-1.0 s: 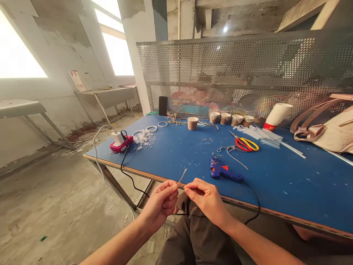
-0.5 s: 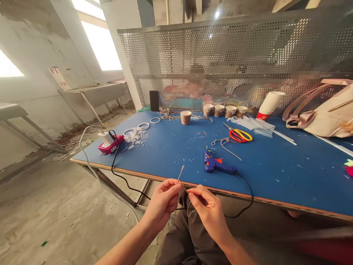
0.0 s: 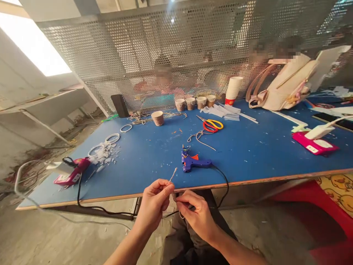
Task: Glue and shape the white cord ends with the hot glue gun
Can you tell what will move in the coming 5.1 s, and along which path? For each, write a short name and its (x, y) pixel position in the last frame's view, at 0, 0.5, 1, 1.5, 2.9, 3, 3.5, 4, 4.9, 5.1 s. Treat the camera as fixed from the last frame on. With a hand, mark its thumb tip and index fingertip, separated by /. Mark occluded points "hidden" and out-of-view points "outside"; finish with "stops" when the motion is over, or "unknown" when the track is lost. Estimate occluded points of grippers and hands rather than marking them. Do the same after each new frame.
white cord piece: (170, 180) (161, 164) (172, 155) (185, 142) (182, 139) (181, 139) (182, 140) (187, 144) (192, 149) (193, 148)
blue hot glue gun: (191, 161) (191, 161) (192, 146) (195, 135) (180, 130) (179, 130) (181, 130) (184, 130) stops
long translucent glue stick: (245, 116) (245, 116) (245, 116) (245, 116) (255, 110) (263, 102) (271, 100) (243, 135) (229, 143) (230, 143)
left hand: (174, 184)/(170, 189) (161, 152)/(156, 155) (175, 123)/(170, 127) (187, 142)/(183, 148) unknown
right hand: (177, 202)/(174, 208) (208, 170)/(201, 165) (196, 152)/(192, 147) (192, 140)/(190, 143) (268, 109)/(262, 112) (276, 97)/(271, 103) (231, 104)/(228, 103) (208, 129)/(203, 126) (205, 134)/(201, 131) (205, 135)/(201, 133)

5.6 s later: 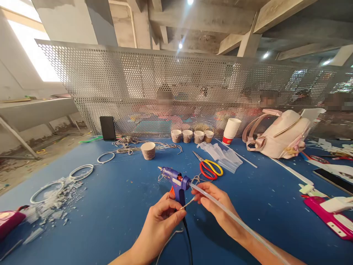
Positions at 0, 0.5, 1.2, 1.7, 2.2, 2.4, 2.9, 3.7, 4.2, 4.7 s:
white cord piece: (186, 205) (193, 215) (164, 221) (165, 220) (165, 222) stops
blue hot glue gun: (177, 182) (188, 187) (203, 174) (200, 192) (204, 199) stops
long translucent glue stick: (237, 220) (241, 224) (240, 174) (262, 224) (259, 222) (260, 222) (256, 222) (259, 223) stops
left hand: (186, 209)/(184, 218) (194, 218)/(192, 227) (170, 185)/(166, 189) (172, 188)/(168, 194) (175, 191)/(171, 197) (175, 192)/(171, 198) (175, 193)/(171, 198) (175, 194)/(169, 199) (174, 197)/(169, 201) (175, 197)/(169, 201)
right hand: (200, 197)/(193, 192) (191, 201)/(184, 197) (198, 180)/(199, 187) (192, 197)/(194, 210) (196, 204)/(199, 217) stops

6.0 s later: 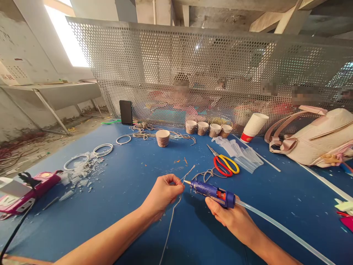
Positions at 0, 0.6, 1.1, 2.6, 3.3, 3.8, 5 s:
blue hot glue gun: (215, 194) (215, 194) hidden hidden (216, 192) (215, 192) (214, 167)
long translucent glue stick: (284, 229) (287, 228) hidden hidden (297, 238) (301, 236) (323, 238)
left hand: (185, 187)/(180, 189) (185, 188)/(179, 189) (186, 189)/(180, 190) (186, 189)/(180, 189) (186, 188)/(180, 189) (185, 188)/(179, 189) (184, 181)/(179, 181)

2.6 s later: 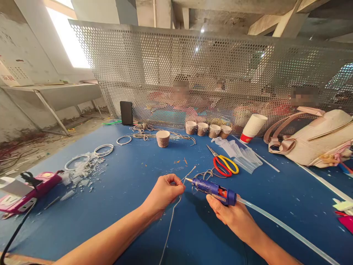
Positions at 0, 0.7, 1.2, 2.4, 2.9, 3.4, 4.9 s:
white cord piece: (174, 207) (175, 206) (175, 206) (174, 210) (172, 214) (174, 228) (155, 214)
blue hot glue gun: hidden (215, 192) (215, 192) (214, 167) (200, 161) (201, 170) (201, 170)
long translucent glue stick: hidden (294, 235) (297, 233) (319, 235) (235, 220) (247, 240) (247, 240)
left hand: (186, 188)/(180, 189) (186, 188)/(180, 189) (185, 188)/(179, 189) (184, 181)/(179, 181) (183, 179)/(178, 179) (183, 204)/(175, 200) (151, 219)/(147, 221)

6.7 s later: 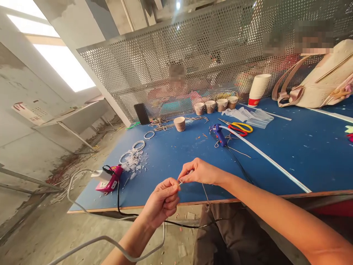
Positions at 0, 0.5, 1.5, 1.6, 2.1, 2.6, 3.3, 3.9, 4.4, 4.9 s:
white cord piece: (181, 183) (173, 178) (177, 185) (175, 181) (175, 177) (183, 179) (189, 184) (189, 183) (187, 173) (187, 168)
long translucent glue stick: (263, 154) (263, 154) (263, 154) (263, 154) (263, 154) (263, 154) (263, 154) (263, 154) (263, 154) (267, 163)
left hand: (177, 186)/(175, 190) (173, 179)/(169, 187) (177, 184)/(172, 192) (174, 182)/(170, 189) (175, 183)/(174, 185) (181, 184)/(179, 191) (190, 190)/(190, 197) (190, 195)/(191, 191) (188, 182)/(190, 183) (187, 173)/(187, 178)
right hand: (180, 182)/(179, 184) (178, 180)/(177, 187) (181, 182)/(180, 188) (178, 179)/(179, 186) (183, 183)/(178, 186) (188, 171)/(184, 175) (186, 167)/(188, 176) (188, 166)/(189, 174) (210, 156)/(209, 161) (214, 135)/(215, 134)

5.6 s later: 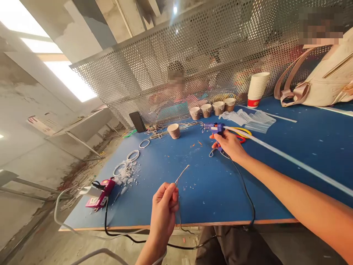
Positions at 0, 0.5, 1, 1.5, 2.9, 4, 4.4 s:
white cord piece: (178, 180) (194, 170) (203, 170) (185, 163) (220, 151) (218, 153) (216, 155)
blue hot glue gun: (217, 131) (216, 146) (215, 147) (225, 154) hidden (236, 147) (234, 151)
long translucent glue stick: (284, 155) (295, 173) (296, 166) (321, 175) hidden (292, 186) (285, 189)
left hand: (174, 184)/(174, 195) (193, 172)/(193, 181) (203, 172)/(200, 183) (186, 166)/(187, 177) (223, 155)/(223, 161) (221, 154)/(220, 158) (219, 154)/(217, 158)
right hand: (213, 135)/(212, 138) (200, 161)/(203, 159) (201, 159)/(206, 157) (215, 163)/(217, 169) unknown

